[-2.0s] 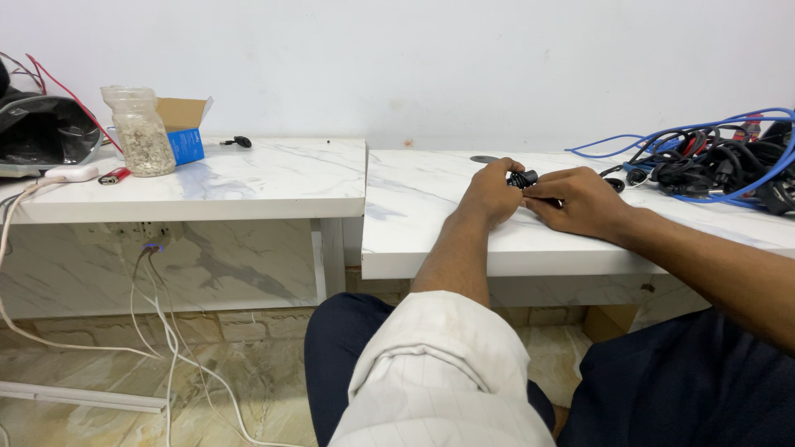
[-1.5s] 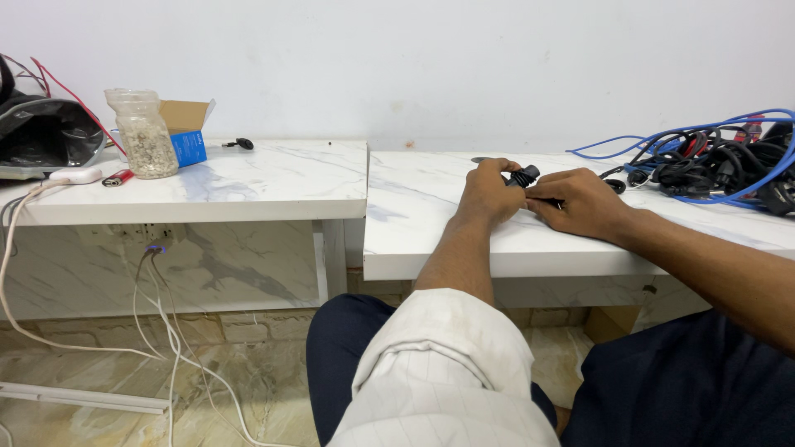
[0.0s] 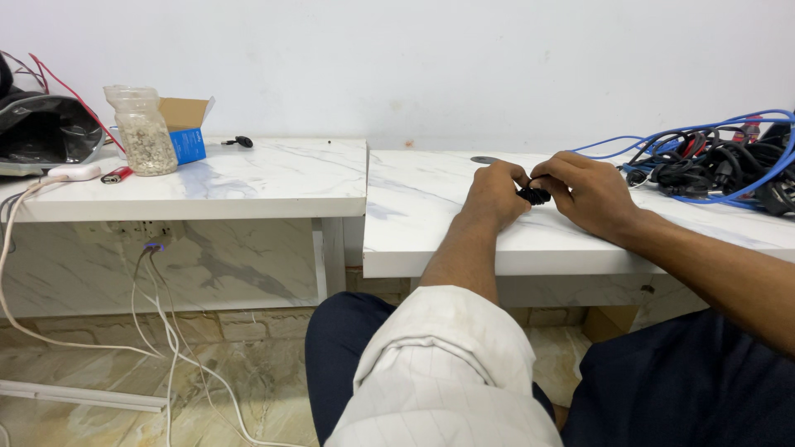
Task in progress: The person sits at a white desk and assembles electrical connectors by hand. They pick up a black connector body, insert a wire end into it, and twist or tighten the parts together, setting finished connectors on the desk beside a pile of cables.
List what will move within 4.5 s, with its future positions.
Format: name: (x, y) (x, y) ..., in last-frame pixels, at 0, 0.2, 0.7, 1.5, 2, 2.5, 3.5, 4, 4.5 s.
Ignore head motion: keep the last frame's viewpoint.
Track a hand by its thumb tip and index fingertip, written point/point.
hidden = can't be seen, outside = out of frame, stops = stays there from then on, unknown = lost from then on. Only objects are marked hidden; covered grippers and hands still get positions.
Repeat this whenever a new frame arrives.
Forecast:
black coiled USB cable with cylindrical connector: (533, 195) (538, 195) (532, 167) (528, 193) (544, 192) (522, 175) (532, 193) (540, 192) (520, 172)
left hand: (524, 209)/(525, 188) (525, 211)/(525, 180) (524, 183)/(505, 162) (508, 194)/(512, 179) (528, 198)/(527, 174) (507, 176)/(499, 167) (516, 193)/(513, 177) (523, 194)/(523, 170) (506, 178)/(495, 170)
right hand: (539, 185)/(537, 177) (540, 178)/(541, 174) (528, 199)/(519, 192) (532, 183)/(534, 178) (545, 183)/(537, 175) (520, 208)/(516, 199) (536, 183)/(534, 179) (546, 182)/(539, 185) (524, 210)/(514, 200)

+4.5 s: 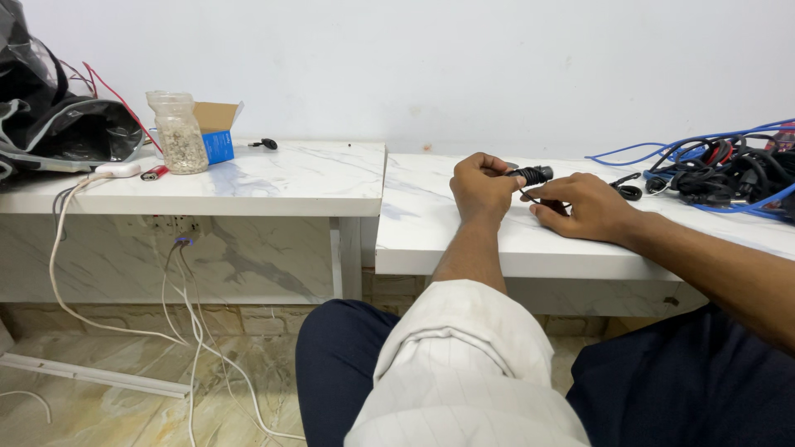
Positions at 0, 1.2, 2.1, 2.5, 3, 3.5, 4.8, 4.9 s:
black coiled USB cable with cylindrical connector: (532, 175) (539, 177) (544, 196) (548, 187) (526, 187) (531, 191) (544, 182) (547, 182)
left hand: (518, 181)/(507, 173) (522, 179)/(516, 164) (529, 194)/(526, 173) (541, 179)/(527, 190) (522, 166)/(530, 172) (536, 163)/(543, 183) (557, 193)/(553, 195) (559, 197)/(557, 197)
right hand: (535, 212)/(526, 202) (534, 204)/(527, 196) (548, 183)/(543, 179) (557, 173)/(555, 168) (547, 174)/(539, 174) (549, 191)/(541, 189) (556, 172)/(536, 179) (562, 170)/(545, 175)

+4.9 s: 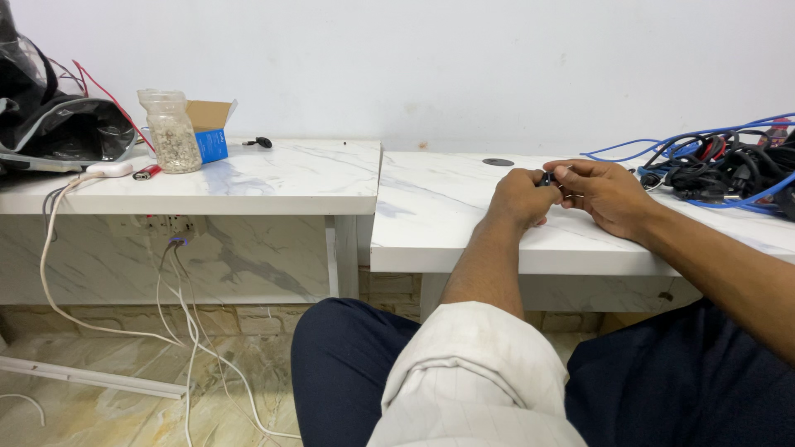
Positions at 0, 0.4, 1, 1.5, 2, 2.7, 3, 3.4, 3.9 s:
left hand: (557, 196)/(555, 195) (557, 192)/(535, 182) (542, 187)/(529, 182) (543, 177)/(536, 185) (542, 176)/(532, 182) (548, 182)/(535, 190) (547, 183)/(539, 191) (549, 177)/(546, 185) (562, 188)/(551, 189)
right hand: (560, 168)/(543, 173) (561, 168)/(544, 175) (555, 186)/(543, 182) (558, 188)/(549, 182) (561, 183)/(545, 180) (559, 183)/(550, 176) (560, 184)/(555, 179) (561, 190)/(555, 185) (563, 185)/(553, 179)

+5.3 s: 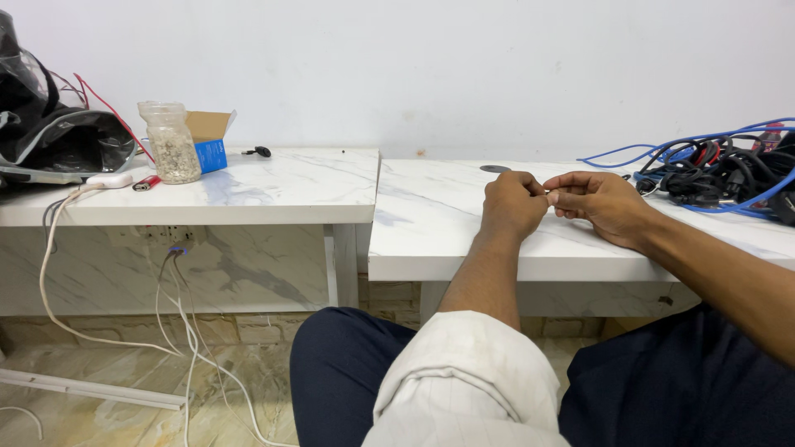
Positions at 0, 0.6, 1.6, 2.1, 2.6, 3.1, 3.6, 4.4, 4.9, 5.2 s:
black coiled USB cable with cylindrical connector: (547, 192) (543, 189) (531, 179) (531, 189) (531, 198) (514, 187) (463, 179) (368, 170) (327, 175) (325, 182)
left hand: (557, 197)/(542, 201) (552, 198)/(550, 182) (525, 175)/(518, 179) (531, 180)/(535, 184) (521, 177)/(524, 189) (494, 180)/(501, 176) (452, 174)/(454, 172) (375, 183)/(364, 179) (337, 190)/(326, 187) (395, 179)/(377, 173)
right hand: (554, 199)/(545, 192) (555, 198)/(548, 198) (550, 174)/(541, 183) (539, 202)/(542, 218) (542, 202)/(543, 215) (534, 186)/(544, 209) (473, 182)/(470, 190) (397, 183)/(391, 174) (376, 201)/(369, 192) (410, 189)/(410, 184)

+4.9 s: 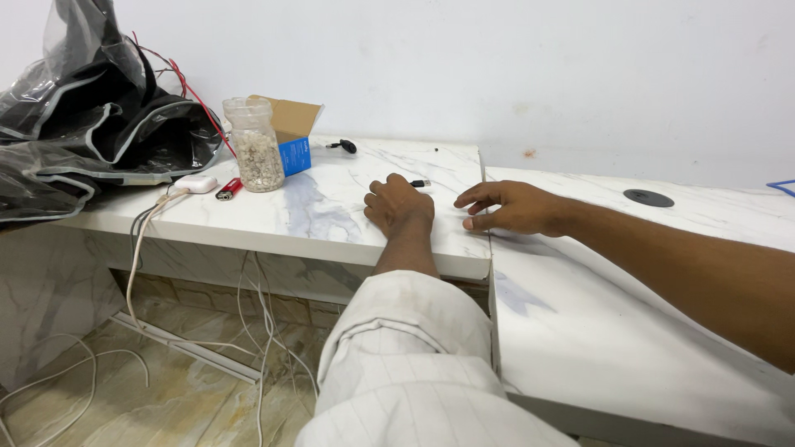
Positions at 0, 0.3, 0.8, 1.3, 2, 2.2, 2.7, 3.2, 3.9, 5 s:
black coiled USB cable with cylindrical connector: hidden hidden hidden hidden hidden hidden outside outside (703, 180) (676, 222)
small black cable bundle: hidden hidden hidden outside (770, 237) (771, 234) outside stops
left hand: (418, 201)/(405, 195) (488, 194)/(466, 185) (650, 243)/(651, 227) (751, 265)/(743, 249) (741, 254)/(732, 231) (743, 255)/(735, 238) (747, 255)/(737, 238) (743, 258)/(764, 250) (688, 201)/(647, 184) (675, 224)/(691, 199)
right hand: (465, 226)/(456, 208) (508, 213)/(506, 203) (683, 252)/(685, 240) outside (791, 237)/(794, 225) (786, 227)/outside outside outside (717, 205)/(725, 177) (712, 229)/(692, 211)

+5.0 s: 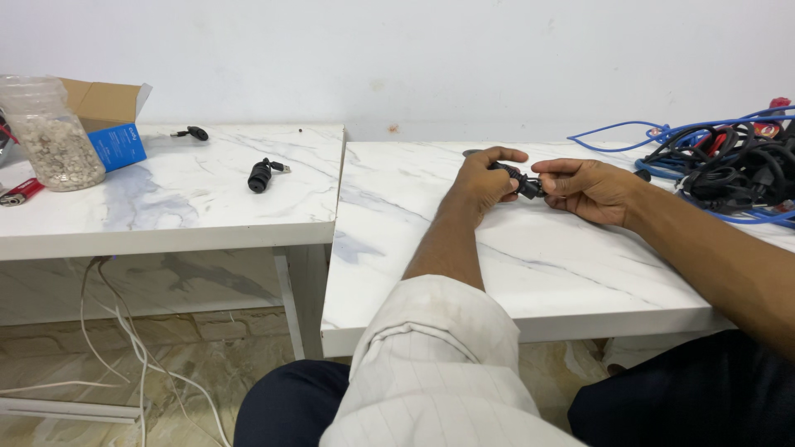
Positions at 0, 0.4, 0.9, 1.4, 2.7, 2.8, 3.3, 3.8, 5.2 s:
black coiled USB cable with cylindrical connector: (519, 181) (529, 191) (536, 185) hidden (552, 201) (554, 198) (559, 203) stops
left hand: (515, 182)/(526, 158) (528, 199)/(518, 184) (538, 193)/(525, 187) (540, 187)/(524, 185) (536, 218)/(538, 188) (540, 217)/(538, 188) (556, 226)/(538, 202) (552, 230)/(533, 203) (544, 233)/(530, 214)
right hand: (545, 183)/(531, 170) (538, 195)/(529, 184) (537, 189)/(536, 181) (544, 183)/(541, 176) (562, 191)/(549, 195) (567, 187)/(556, 192) (572, 209)/(560, 192) (560, 204)/(560, 200) (568, 205)/(551, 192)

